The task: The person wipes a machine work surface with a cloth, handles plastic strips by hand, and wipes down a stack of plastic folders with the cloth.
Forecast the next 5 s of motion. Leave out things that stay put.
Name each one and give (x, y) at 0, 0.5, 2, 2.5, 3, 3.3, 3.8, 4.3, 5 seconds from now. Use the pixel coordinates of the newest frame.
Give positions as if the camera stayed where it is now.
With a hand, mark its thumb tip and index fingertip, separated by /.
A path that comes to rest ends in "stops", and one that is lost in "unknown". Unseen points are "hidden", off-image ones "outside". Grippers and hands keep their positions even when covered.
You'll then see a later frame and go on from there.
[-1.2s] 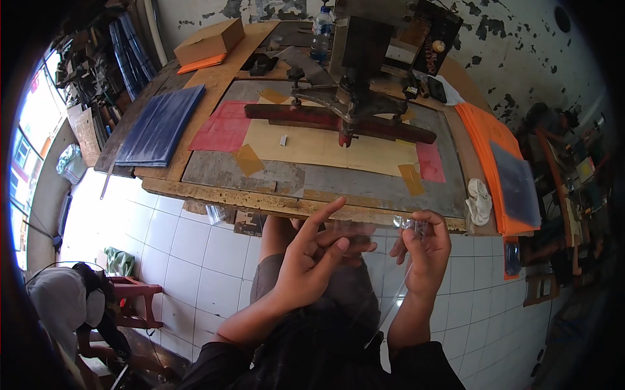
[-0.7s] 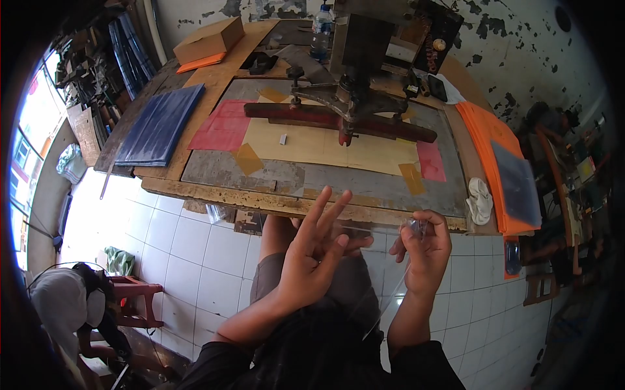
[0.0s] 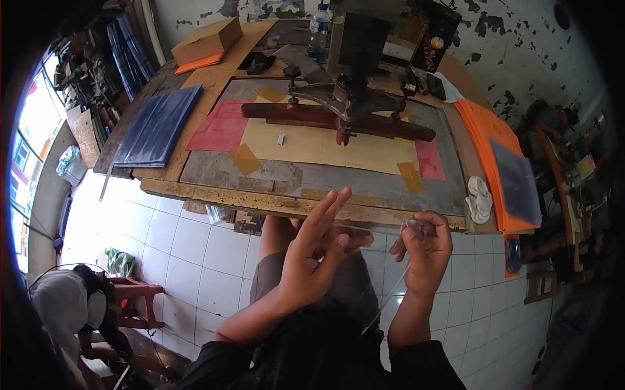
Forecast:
clear plastic sleeve: (359, 271) (360, 270) (371, 253) (533, 185) (516, 184) stops
left hand: (338, 238)/(332, 188) (343, 240)/(335, 190) (336, 236)/(331, 228) (342, 232)/(340, 210) (334, 230)/(336, 217) (333, 229)/(336, 217) (333, 229)/(337, 216) (333, 228)/(334, 217) (420, 234)/(428, 210)
right hand: (406, 231)/(415, 216) (406, 232)/(418, 216) (437, 243)/(429, 231) (549, 197)/(551, 193) (539, 206)/(542, 207) (539, 207)/(546, 209) (540, 192)/(556, 197) (510, 167)/(518, 168) (468, 206)/(474, 187)

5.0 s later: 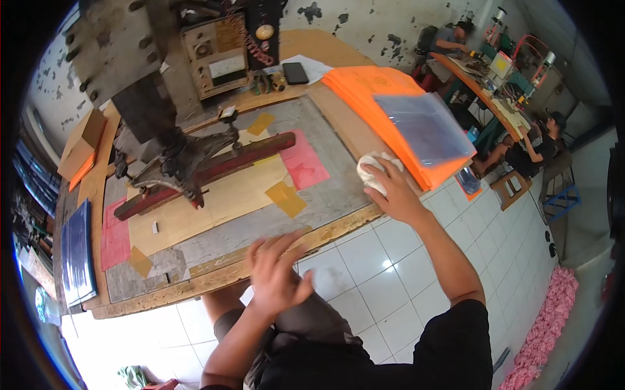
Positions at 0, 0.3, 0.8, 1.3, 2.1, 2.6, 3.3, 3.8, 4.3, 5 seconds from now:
white cloth: (377, 172) (448, 145) (432, 116) (392, 110) (433, 151) (465, 208) (394, 162) (394, 165) (390, 170) (390, 170)
left hand: (308, 267)/(299, 243) (407, 150)/(407, 127) (414, 169)/(415, 146) (413, 166)/(414, 144) (414, 168)/(415, 146) (417, 170)/(416, 140) (229, 315)/(218, 300) (214, 296)/(186, 293) (130, 301)/(114, 293) (90, 245)/(80, 237)
right hand: (370, 190)/(366, 167) (445, 145)/(445, 126) (421, 116)/(418, 105) (396, 113)/(388, 103) (438, 161)/(430, 146) (467, 214)/(471, 199) (378, 175)/(382, 160) (374, 184)/(376, 170) (315, 252)/(323, 228) (319, 252)/(330, 226)

